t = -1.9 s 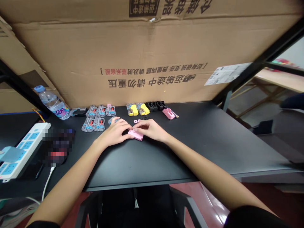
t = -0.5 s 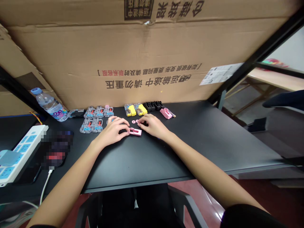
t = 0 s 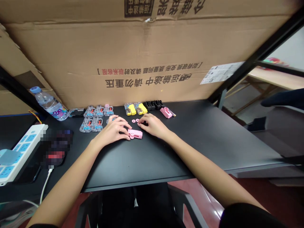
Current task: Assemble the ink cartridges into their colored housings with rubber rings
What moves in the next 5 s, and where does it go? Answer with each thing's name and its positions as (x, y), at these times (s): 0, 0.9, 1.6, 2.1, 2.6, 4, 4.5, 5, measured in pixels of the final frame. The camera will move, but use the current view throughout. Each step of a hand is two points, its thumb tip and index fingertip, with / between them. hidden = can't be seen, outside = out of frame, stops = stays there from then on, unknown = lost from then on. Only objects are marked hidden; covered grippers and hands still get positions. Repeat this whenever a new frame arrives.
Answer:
pink plastic housing: (135, 134) (134, 132) (132, 128) (131, 128) (130, 128) (129, 129) stops
left hand: (131, 139)/(129, 138) (134, 138)/(132, 130) (132, 133)/(130, 129) (132, 132)/(130, 129) (133, 131)/(129, 130) (133, 132)/(129, 129) (133, 132)/(130, 129) (133, 136)/(132, 128)
right hand: (139, 124)/(138, 124) (140, 125)/(138, 126) (139, 119)/(136, 120) (130, 129)/(134, 129) (129, 130)/(131, 130) stops

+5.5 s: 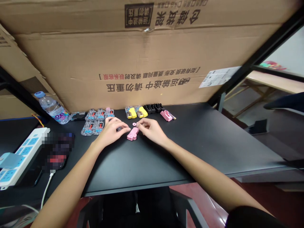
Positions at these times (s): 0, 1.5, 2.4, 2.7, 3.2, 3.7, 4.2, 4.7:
pink plastic housing: (133, 134) (135, 130) (135, 128) (135, 130) (136, 128) (135, 129) (133, 128) (132, 128)
clear cartridge with red and blue parts: (109, 120) (123, 133) (121, 127) (121, 133) (124, 131) stops
left hand: (128, 127)/(127, 129) (122, 130)/(125, 131) (123, 125)/(123, 126) (124, 128)/(124, 123) (127, 126)/(126, 124) (129, 128)/(129, 124) stops
right hand: (136, 125)/(137, 128) (141, 128)/(134, 127) (141, 129)/(134, 127) (136, 132)/(132, 127) (135, 131)/(133, 127) (134, 131)/(130, 126) (134, 132)/(128, 123) (133, 133)/(128, 124)

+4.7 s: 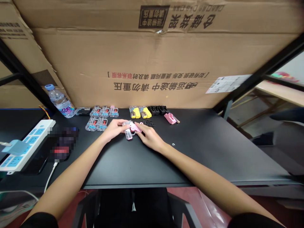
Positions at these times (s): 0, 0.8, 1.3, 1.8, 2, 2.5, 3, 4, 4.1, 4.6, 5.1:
pink plastic housing: (135, 127) (137, 125) (139, 124) (138, 121) (137, 122) (136, 123) (136, 121) (128, 124) (128, 123) (128, 120) (128, 112)
clear cartridge with red and blue parts: (128, 130) (129, 129) (129, 124) (128, 123) (127, 122) (130, 119) (129, 118) (124, 121) (124, 121) (125, 117) (124, 110)
left hand: (133, 126)/(132, 123) (132, 124)/(131, 121) (130, 118)/(132, 119) (128, 119)/(129, 115) (128, 118)/(129, 112) (133, 127)/(133, 124) (132, 123)/(129, 125) (125, 123)/(120, 123) (126, 123)/(121, 125) (129, 126)/(129, 129) (131, 129)/(131, 117)
right hand: (136, 132)/(131, 123) (138, 128)/(132, 120) (138, 125)/(136, 121) (138, 125)/(136, 118) (137, 125)/(135, 120) (135, 126)/(134, 123) (138, 123)/(136, 122) (135, 134)/(130, 130) stops

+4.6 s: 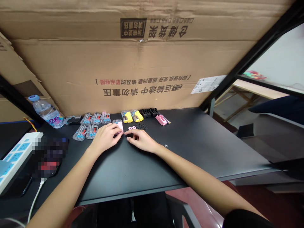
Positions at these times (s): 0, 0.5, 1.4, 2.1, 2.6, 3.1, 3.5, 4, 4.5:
pink plastic housing: (120, 126) (120, 117) stops
pink plastic housing: (161, 120) (161, 120) (161, 120) (161, 120) (161, 120) (159, 116) (156, 118) (140, 128) (128, 138)
clear cartridge with red and blue parts: (116, 123) (115, 116) stops
clear cartridge with red and blue parts: (106, 117) (106, 117) (109, 129) (120, 135) (123, 136) (117, 137) (117, 136) (116, 135) (120, 138)
left hand: (121, 132)/(122, 134) (123, 135)/(123, 122) (115, 132)/(113, 126) (128, 141)/(127, 131) (125, 133)/(125, 128) (117, 130)/(116, 128) (116, 130)/(116, 128) (116, 128)/(116, 125) (130, 147)/(129, 132)
right hand: (128, 138)/(123, 135) (128, 139)/(123, 136) (128, 139)/(124, 137) (126, 142)/(122, 136) (127, 134)/(125, 128) (159, 113)/(157, 111) (157, 118)/(157, 119) (139, 124)/(140, 127) (129, 133)/(130, 136)

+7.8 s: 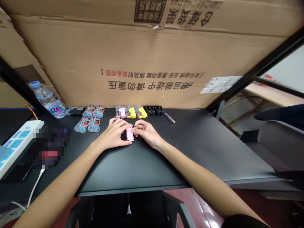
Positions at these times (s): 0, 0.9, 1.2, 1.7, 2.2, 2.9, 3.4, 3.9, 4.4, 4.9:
small pink ring: (137, 124) (137, 124) (137, 124) (137, 124) (137, 124) (136, 127) (132, 132) (132, 133) hidden hidden
left hand: (131, 143)/(134, 128) (131, 141)/(130, 127) (131, 140)/(131, 127) (131, 138)/(132, 123) (132, 139)/(131, 126) (130, 138)/(131, 126) (131, 138)/(131, 126) (131, 138)/(132, 124) (131, 138)/(133, 125) (124, 129)/(129, 121)
right hand: (131, 131)/(136, 127) (135, 130)/(129, 127) (134, 133)/(132, 132) (133, 129)/(136, 136) (138, 126)/(135, 124) (136, 128)/(134, 129) (131, 132)/(132, 132) (131, 132)/(134, 131) (131, 132)/(133, 129) (138, 133)/(128, 133)

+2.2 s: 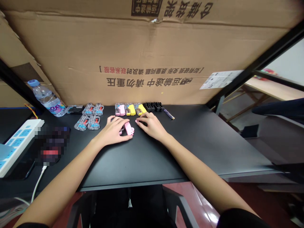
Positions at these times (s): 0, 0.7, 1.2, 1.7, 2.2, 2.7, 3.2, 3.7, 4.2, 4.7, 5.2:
pink plastic housing: (129, 129) (128, 128) (128, 128) (129, 128) (129, 128) (130, 132) (131, 127) (132, 124) stops
small pink ring: (137, 121) (135, 124) (132, 129) (132, 129) hidden hidden hidden hidden hidden hidden hidden
left hand: (131, 136)/(130, 123) (130, 134)/(130, 123) (130, 135)/(130, 122) (131, 134)/(132, 121) (131, 135)/(132, 122) (124, 125)/(129, 118) (114, 119)/(117, 118) (121, 124)/(119, 115) (122, 135)/(125, 115) (125, 139)/(128, 117) (126, 139)/(128, 118)
right hand: (137, 122)/(135, 121) (136, 125)/(133, 126) (131, 129)/(131, 129) (131, 128)/(133, 128) (130, 129)/(133, 126) (137, 130)/(127, 130) (137, 125)/(132, 125) (136, 126)/(130, 121) (133, 127)/(132, 123) stops

